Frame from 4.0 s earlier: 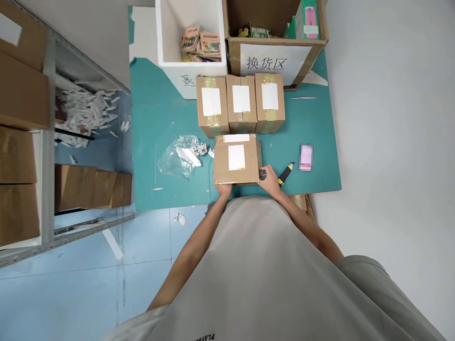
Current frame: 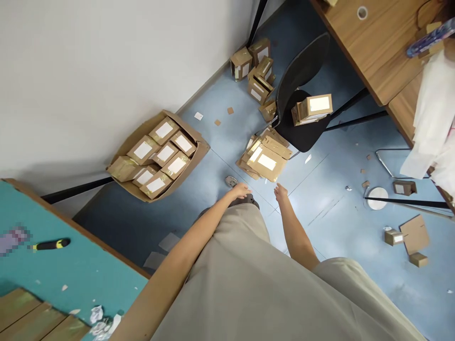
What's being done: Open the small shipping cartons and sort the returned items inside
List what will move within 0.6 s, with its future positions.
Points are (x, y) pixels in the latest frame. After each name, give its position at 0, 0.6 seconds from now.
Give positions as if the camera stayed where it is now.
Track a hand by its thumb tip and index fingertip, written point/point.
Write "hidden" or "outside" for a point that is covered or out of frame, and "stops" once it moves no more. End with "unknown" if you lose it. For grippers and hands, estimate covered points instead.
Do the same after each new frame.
left hand: (255, 191)/(250, 189) (190, 201)/(191, 198)
right hand: (275, 179)/(277, 181) (223, 178)/(227, 176)

